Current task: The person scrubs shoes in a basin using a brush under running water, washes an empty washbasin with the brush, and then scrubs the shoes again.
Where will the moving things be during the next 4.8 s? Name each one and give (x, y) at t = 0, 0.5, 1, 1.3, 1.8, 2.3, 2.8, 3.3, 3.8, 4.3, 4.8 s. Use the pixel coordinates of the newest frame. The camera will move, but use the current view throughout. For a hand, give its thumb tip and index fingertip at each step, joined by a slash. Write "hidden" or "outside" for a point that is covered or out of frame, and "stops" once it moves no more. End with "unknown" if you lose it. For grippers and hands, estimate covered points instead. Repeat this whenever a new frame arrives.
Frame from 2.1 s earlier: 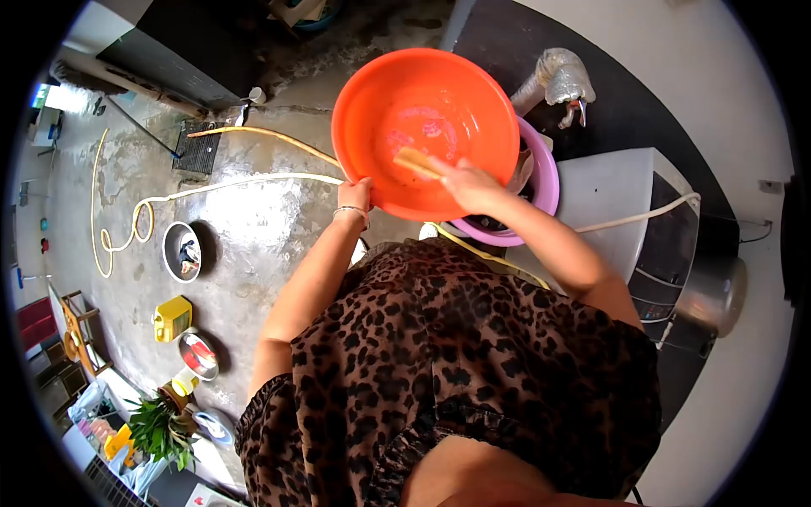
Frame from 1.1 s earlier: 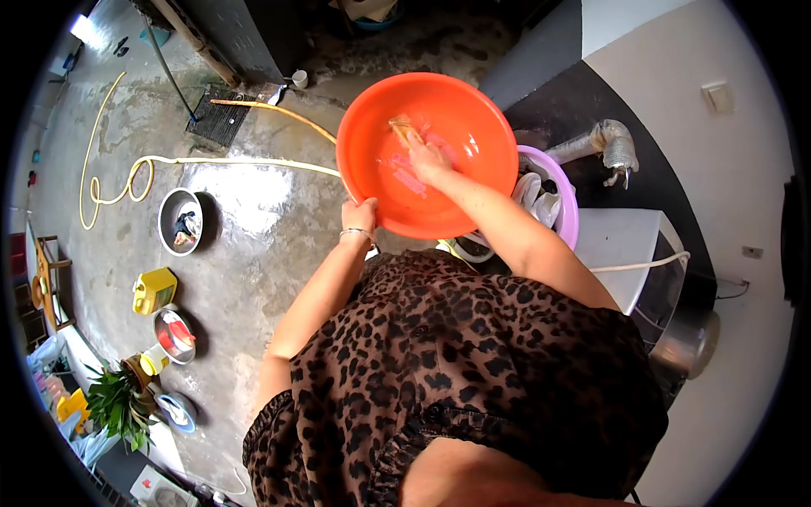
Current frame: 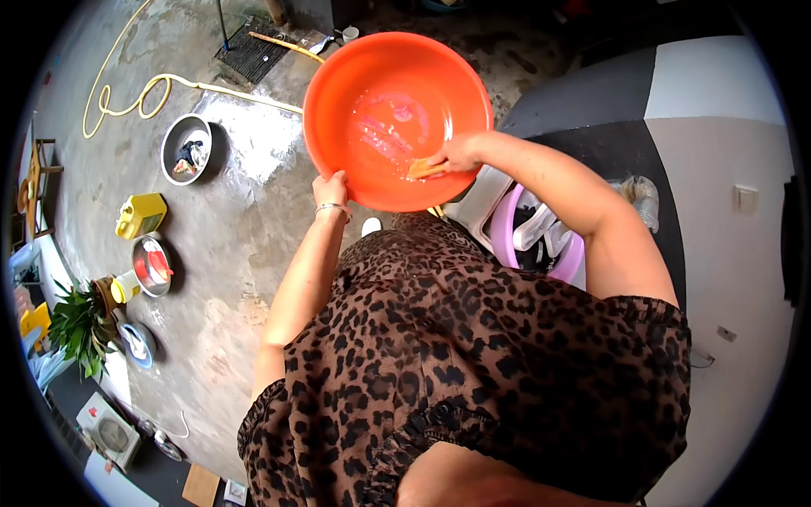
orange plastic washbasin: (398, 122) (384, 91) (356, 75) (343, 85) (302, 89) (220, 86) (177, 71) (165, 28) (179, 5) outside outside
wooden scrub brush: (428, 166) (412, 147) (380, 137) (402, 105) (359, 65) (304, 46) (243, 96) outside (184, 29) (191, 21) (168, 27)
left hand: (341, 171)/(343, 172) (337, 154)/(338, 151) (330, 140)/(327, 137) (315, 149)/(313, 146) (265, 148)/(266, 148) (170, 134)/(175, 135) (175, 115)/(182, 121) (175, 66)/(178, 67) (181, 35)/(183, 37) (167, 34)/(169, 36) (153, 34)/(157, 35)
right hand: (439, 175)/(426, 174) (421, 142)/(403, 146) (378, 139)/(364, 132) (407, 119)/(387, 114) (371, 69)/(362, 63) (285, 56)/(297, 56) (232, 73)/(236, 68) outside/(252, 0) (181, 28)/(186, 30) (192, 18)/(195, 17) (168, 27)/(171, 21)

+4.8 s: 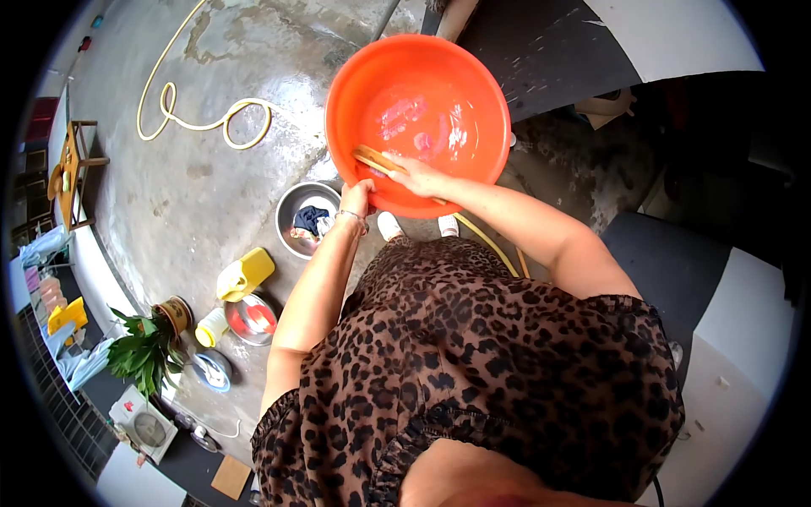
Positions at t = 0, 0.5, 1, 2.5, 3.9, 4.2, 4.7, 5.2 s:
orange plastic washbasin: (417, 125) (426, 130) (429, 132) (498, 157) (468, 171) (470, 172) (465, 174) (449, 172)
wooden scrub brush: (387, 166) (399, 174) (391, 158) (433, 147) (447, 146) (444, 190) (454, 216) (471, 163)
left hand: (372, 183)/(374, 181) (374, 181)/(373, 176) (378, 188)/(378, 186) (445, 223)/(443, 219) (421, 237)/(418, 228) (425, 230)/(424, 225) (416, 231)/(416, 224) (403, 223)/(403, 217)
right hand: (391, 171)/(385, 148) (400, 177)/(389, 156) (388, 162)/(377, 144) (437, 134)/(442, 109) (456, 165)/(451, 135) (451, 206)/(444, 173) (471, 221)/(446, 205) (476, 176)/(469, 152)

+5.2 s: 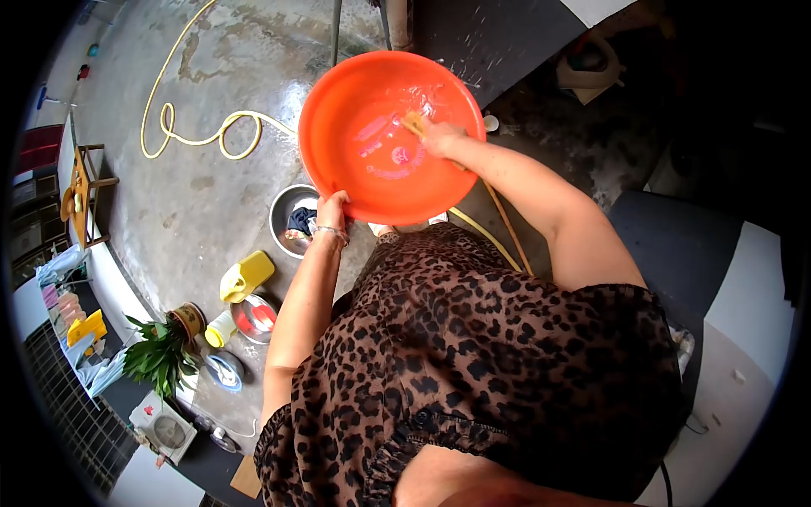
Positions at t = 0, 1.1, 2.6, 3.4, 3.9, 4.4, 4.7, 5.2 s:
orange plastic washbasin: (392, 137) (347, 127) (352, 118) (357, 119) (351, 133) (320, 122) (306, 122) (315, 128)
wooden scrub brush: (422, 128) (449, 134) (372, 183) (374, 186) (441, 107) (413, 162) (386, 189) (380, 137)
left hand: (345, 195)/(347, 189) (271, 149)/(274, 150) (351, 191)/(349, 185) (345, 192)/(345, 186) (325, 202)/(329, 195) (263, 181)/(262, 178) (337, 188)/(340, 183) (339, 197)/(339, 191)
right hand: (429, 141)/(420, 117) (432, 142)/(432, 143) (377, 187)/(368, 172) (380, 193)/(376, 175) (428, 136)/(456, 111) (393, 154)/(392, 148) (370, 166)/(373, 162) (387, 155)/(383, 134)

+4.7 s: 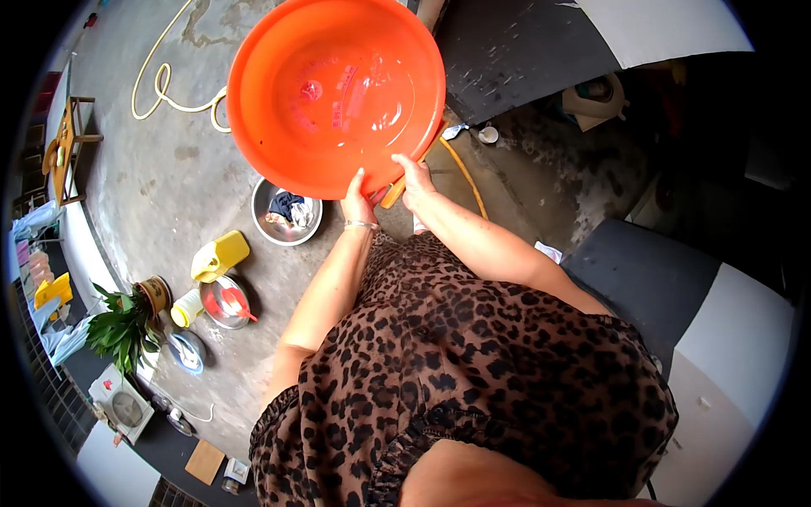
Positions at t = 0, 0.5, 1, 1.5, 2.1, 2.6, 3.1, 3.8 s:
orange plastic washbasin: (337, 96) (345, 105) (368, 116) (382, 119) (366, 111) (354, 87) (352, 94) (383, 118)
wooden scrub brush: (405, 179) (407, 127) (421, 150) (442, 130) (461, 142) (414, 180) (420, 106) (442, 120)
left hand: (359, 169)/(360, 166) (356, 179)/(355, 174) (366, 190)/(364, 183) (361, 189)/(359, 182) (299, 155)/(303, 154) (354, 160)/(356, 156) (355, 170)/(354, 165) (371, 190)/(372, 182)
right hand: (395, 153)/(395, 150) (411, 145)/(410, 124) (428, 160)/(421, 142) (449, 142)/(447, 120) (441, 136)/(440, 131) (410, 143)/(410, 139) (425, 123)/(426, 97) (445, 132)/(445, 111)

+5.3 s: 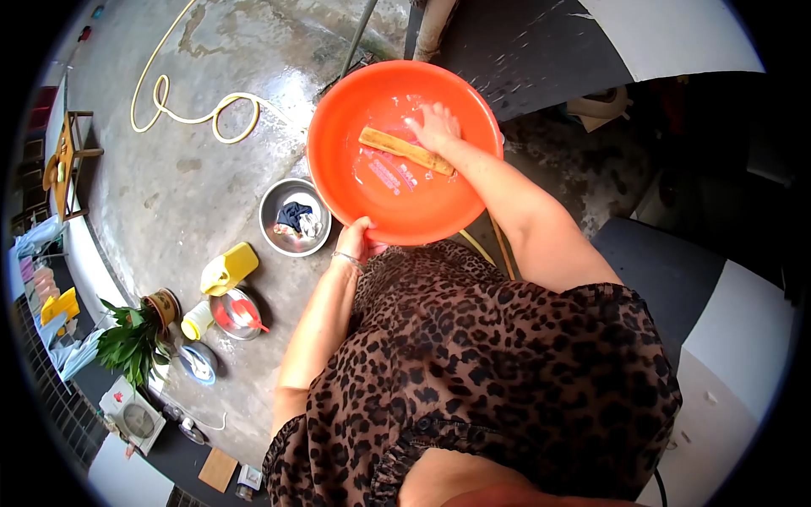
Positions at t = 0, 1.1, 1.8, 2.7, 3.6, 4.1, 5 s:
orange plastic washbasin: (404, 151) (366, 138) (328, 123) (318, 93) (557, 344) (578, 395) (616, 401)
wooden scrub brush: (405, 150) (402, 190) (460, 161) (504, 276) (557, 399) (592, 408) (613, 414)
left hand: (372, 219)/(376, 216) (345, 204)/(344, 196) (313, 163)/(306, 160) (285, 136)/(264, 117) (514, 336)/(514, 327) (554, 382)/(558, 372) (597, 397)/(598, 388)
right hand: (412, 124)/(419, 104) (398, 199)/(380, 182) (458, 167)/(466, 152) (500, 276)/(509, 269) (538, 396)/(556, 389) (584, 398)/(592, 394) (629, 382)/(638, 385)

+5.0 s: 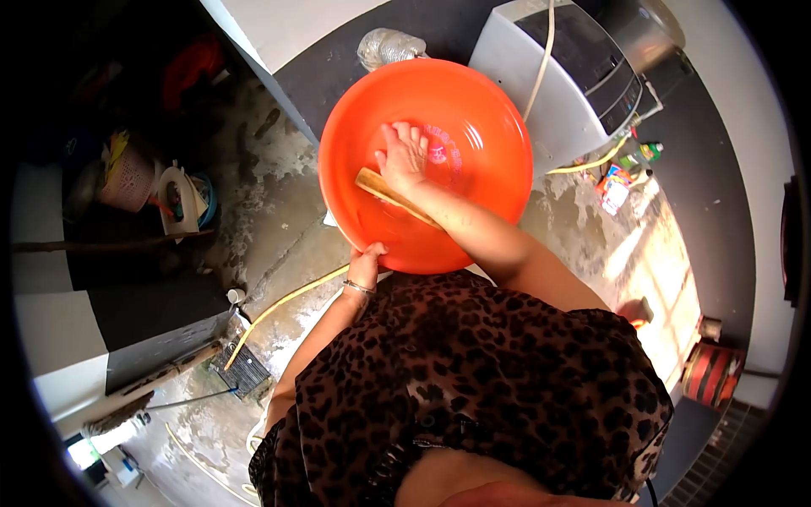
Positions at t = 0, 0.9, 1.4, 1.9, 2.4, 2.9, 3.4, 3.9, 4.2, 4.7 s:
orange plastic washbasin: (426, 165) (425, 173) (416, 189) (406, 180) (394, 176) (386, 185) (376, 186) (381, 192) (378, 177) (417, 154)
wooden scrub brush: (395, 198) (395, 198) (395, 198) (383, 241) (368, 216) (342, 237) (320, 237) (355, 175) (438, 188) (459, 39)
left hand: (382, 245)/(379, 233) (396, 257)/(393, 247) (385, 266)/(383, 260) (375, 264)/(375, 256) (369, 265)/(373, 256) (363, 266)/(366, 256) (356, 270)/(362, 263) (365, 270)/(362, 261) (373, 247)/(365, 241) (406, 207)/(400, 206)
right hand: (380, 154)/(389, 126) (391, 158)/(399, 131) (379, 190)/(374, 162) (394, 247)/(380, 215) (397, 228)/(389, 209) (362, 239)/(340, 224) (332, 239)/(319, 222) (369, 188)/(353, 173) (428, 187)/(422, 183) (455, 55)/(462, 40)

